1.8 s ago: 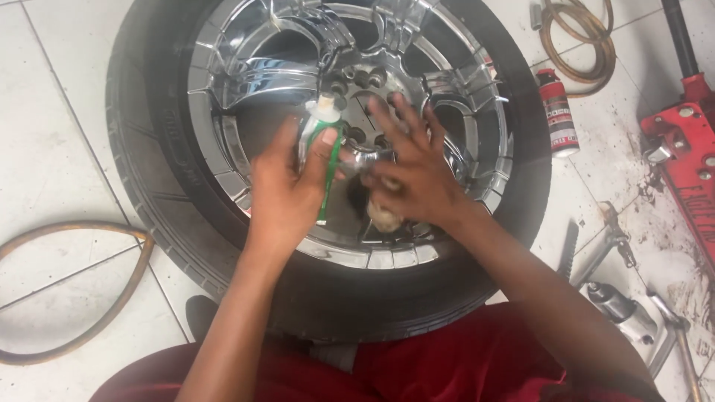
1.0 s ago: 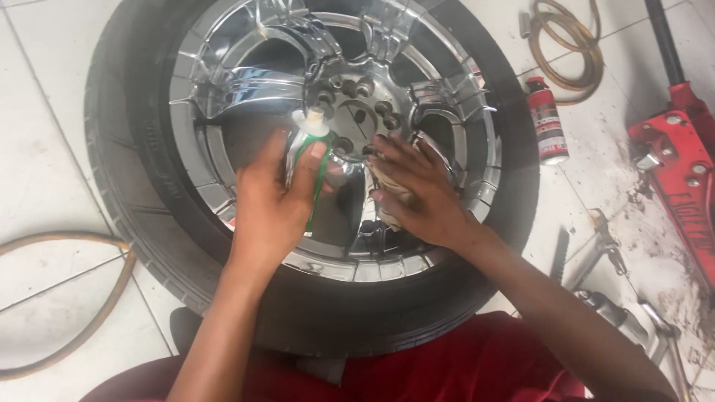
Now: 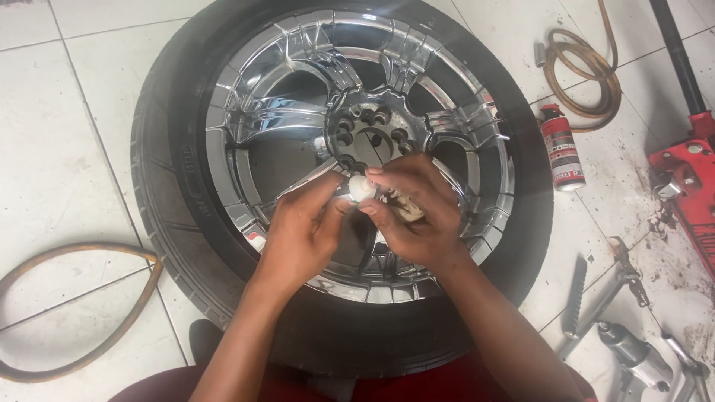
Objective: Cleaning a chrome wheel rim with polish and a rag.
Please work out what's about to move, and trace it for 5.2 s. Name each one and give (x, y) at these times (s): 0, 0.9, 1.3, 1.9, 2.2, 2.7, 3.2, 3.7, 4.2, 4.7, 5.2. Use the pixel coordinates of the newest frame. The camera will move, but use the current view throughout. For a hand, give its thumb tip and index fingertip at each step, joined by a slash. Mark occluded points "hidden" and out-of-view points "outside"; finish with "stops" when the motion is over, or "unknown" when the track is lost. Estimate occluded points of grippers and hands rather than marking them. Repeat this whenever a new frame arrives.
green and white polish tube: (351, 194) (324, 174) (325, 175) (316, 165) (309, 164) (324, 164) (318, 165) (319, 154) (312, 163) (310, 158) (321, 162)
dirty beige rag: (407, 207) (392, 209) (388, 220) (371, 203) (371, 216) (371, 237) (369, 241) (370, 197) (365, 217) (368, 212) (367, 194)
left hand: (346, 197)/(345, 186) (325, 174)/(328, 168) (329, 176)/(320, 168) (315, 169)/(313, 157) (311, 167)/(313, 159) (323, 166)/(315, 162) (317, 168)/(311, 159) (322, 163)/(316, 154) (321, 159)/(323, 151) (319, 154)/(321, 148) (330, 157)/(332, 155)
right hand: (361, 204)/(372, 173) (371, 269)/(362, 217) (374, 265)/(370, 238) (375, 233)/(367, 211) (369, 279)/(362, 269) (368, 260)/(351, 235) (372, 257)/(368, 232) (368, 226)/(370, 203) (362, 235)/(359, 210) (372, 226)/(373, 183) (360, 213)/(399, 165)

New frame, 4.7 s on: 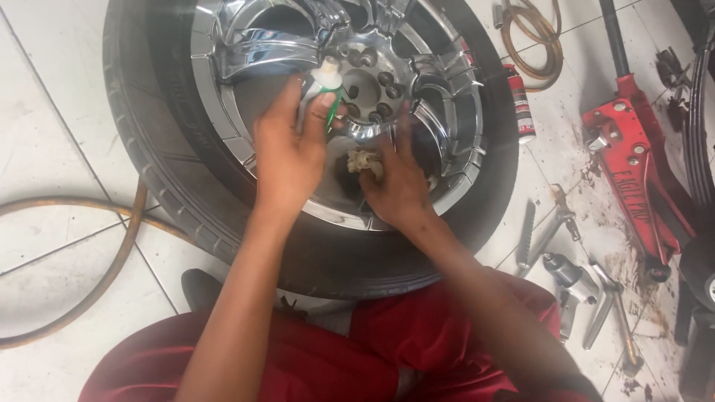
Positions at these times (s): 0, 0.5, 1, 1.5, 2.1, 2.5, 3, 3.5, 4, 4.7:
green and white polish tube: (321, 96) (332, 101) (364, 112) (348, 121) (352, 139) (348, 140) (348, 128) (348, 124) (352, 124) (348, 119)
dirty beige rag: (364, 164) (361, 147) (368, 144) (354, 143) (361, 165) (366, 166) (377, 198) (366, 196) (364, 187) (364, 167)
left hand: (331, 91)/(331, 86) (343, 94)/(343, 94) (368, 108)/(362, 103) (360, 115)/(353, 108) (364, 134)/(348, 130) (359, 131)/(343, 132) (361, 121)/(347, 125) (360, 118)/(347, 127) (362, 119)/(349, 123) (359, 117)/(348, 108)
right hand: (368, 179)/(371, 134) (355, 167)/(395, 118) (358, 151)/(383, 122) (356, 151)/(377, 118) (360, 176)/(384, 126) (368, 177)/(383, 134) (365, 205)/(405, 128) (359, 204)/(395, 128) (359, 197)/(390, 126) (362, 182)/(393, 122)

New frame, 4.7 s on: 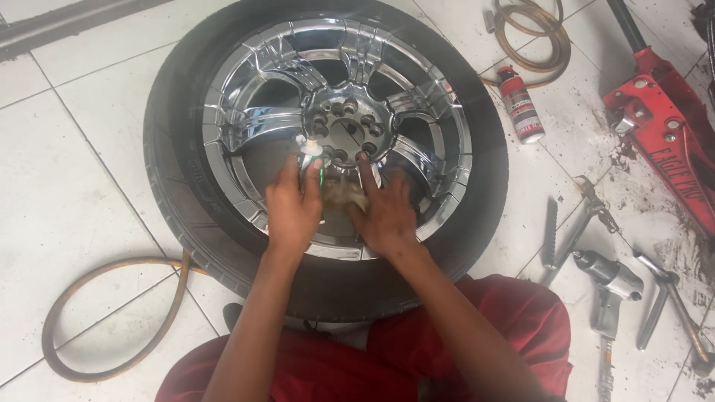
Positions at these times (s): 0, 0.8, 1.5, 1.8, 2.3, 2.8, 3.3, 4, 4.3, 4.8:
green and white polish tube: (309, 164) (317, 161) (315, 161) (311, 157) (311, 156) (308, 154) (309, 153) (312, 152) (313, 153) (315, 147)
dirty beige rag: (345, 195) (340, 182) (340, 186) (350, 212) (348, 206) (345, 207) (341, 209) (349, 228) (339, 228) (347, 198)
right hand: (346, 208)/(364, 152) (345, 179)/(336, 165) (345, 177)/(338, 164) (342, 226)/(358, 157) (344, 221)/(363, 153) (348, 222)/(371, 157) (347, 211)/(367, 150) (377, 234)/(389, 159) (347, 236)/(359, 158) (349, 203)/(360, 134)

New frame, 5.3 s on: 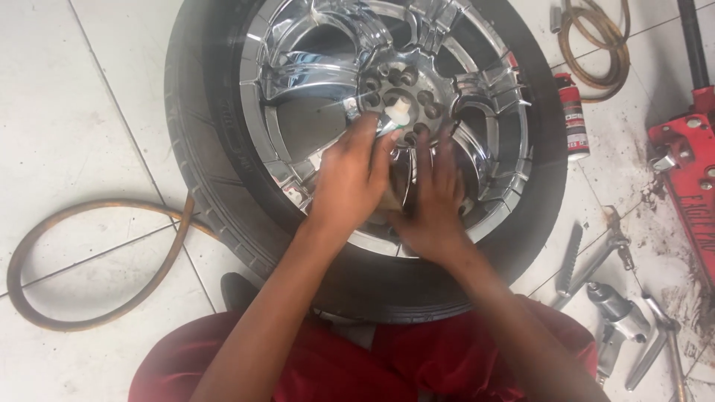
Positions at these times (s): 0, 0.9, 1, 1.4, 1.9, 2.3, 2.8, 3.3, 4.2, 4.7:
green and white polish tube: (390, 125) (390, 131) (391, 129) (395, 138) (392, 151) (391, 151) (392, 142) (394, 141) (389, 134) (375, 123)
dirty beige rag: (390, 201) (382, 210) (386, 210) (398, 192) hidden hidden hidden hidden (395, 207) (389, 171)
left hand: (393, 134)/(380, 121) (394, 139)/(381, 131) (393, 140)/(382, 127) (395, 149)/(384, 135) (386, 162)/(381, 146) (385, 162)/(380, 145) (387, 157)/(380, 137) (387, 154)/(381, 138) (387, 146)/(377, 132) (375, 136)/(364, 122)
right hand: (390, 204)/(438, 129) (376, 225)/(424, 135) (382, 223)/(422, 136) (397, 208)/(409, 149) (397, 240)/(384, 230) (391, 255)/(384, 245) (399, 221)/(400, 218) (401, 210)/(408, 206) (401, 224)/(397, 212) (394, 197)/(392, 170)

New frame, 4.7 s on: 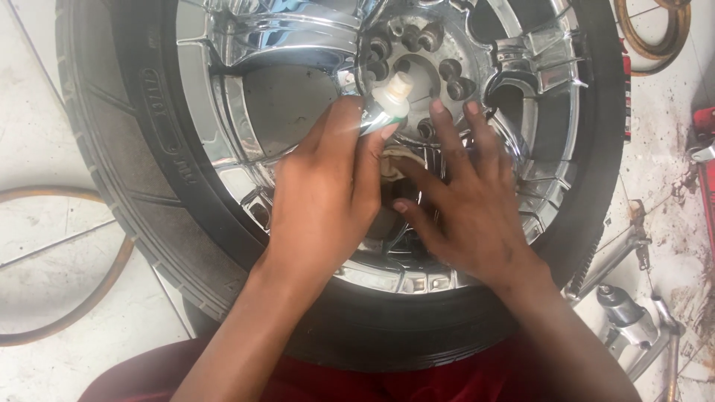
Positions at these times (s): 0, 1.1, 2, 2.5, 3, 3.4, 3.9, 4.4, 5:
green and white polish tube: (381, 112) (328, 81) (345, 78) (347, 80) (344, 74) (349, 76) (353, 74) (356, 76) (393, 107)
dirty beige rag: (397, 168) (374, 163) (382, 148) (391, 166) (382, 167) (376, 156) (380, 159) (391, 194) (394, 214)
left hand: (381, 132)/(364, 109) (344, 84)/(330, 87) (361, 87)/(338, 83) (359, 86)/(339, 79) (356, 81)/(341, 75) (361, 80)/(344, 72) (365, 82)/(345, 63) (370, 88)/(352, 81) (396, 120)/(380, 98)
right hand: (401, 204)/(401, 166) (392, 135)/(393, 126) (388, 133)/(392, 126) (403, 150)/(415, 107) (397, 138)/(412, 99) (395, 137)/(411, 100) (401, 140)/(409, 100) (413, 180)/(414, 122) (426, 205)/(448, 138)

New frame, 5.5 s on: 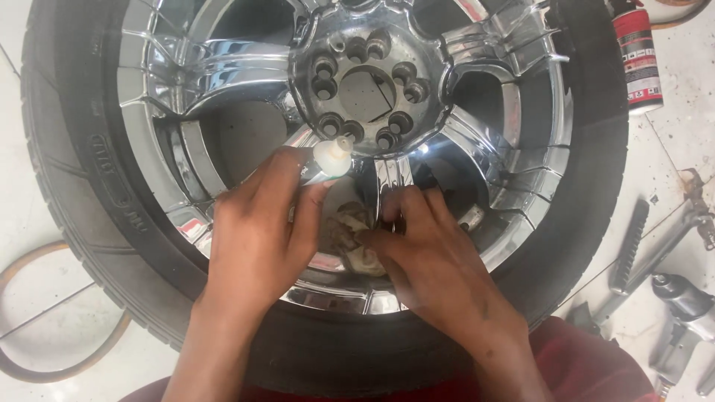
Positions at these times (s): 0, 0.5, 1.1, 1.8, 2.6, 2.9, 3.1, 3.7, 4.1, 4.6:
green and white polish tube: (322, 166) (339, 198) (351, 217) (350, 221) (350, 222) (349, 223) (348, 221) (269, 185) (299, 181) (298, 194)
dirty beige rag: (360, 240) (425, 245) (444, 275) (440, 279) (441, 278) (440, 283) (439, 283) (444, 248) (429, 248) (429, 249)
left hand: (318, 183)/(306, 158) (327, 210)/(328, 183) (334, 222)/(344, 199) (329, 224)/(341, 205) (331, 227)/(342, 206) (330, 227)/(342, 206) (328, 225)/(340, 207) (278, 175)/(276, 160) (296, 182)/(285, 163) (291, 194)/(278, 170)
right hand: (383, 256)/(365, 245) (464, 216)/(472, 215) (397, 251)/(409, 203) (393, 255)/(403, 212) (388, 257)/(401, 214) (389, 258)/(401, 216) (385, 259)/(397, 218) (343, 363)/(328, 266) (322, 368)/(321, 278) (312, 366)/(319, 284)

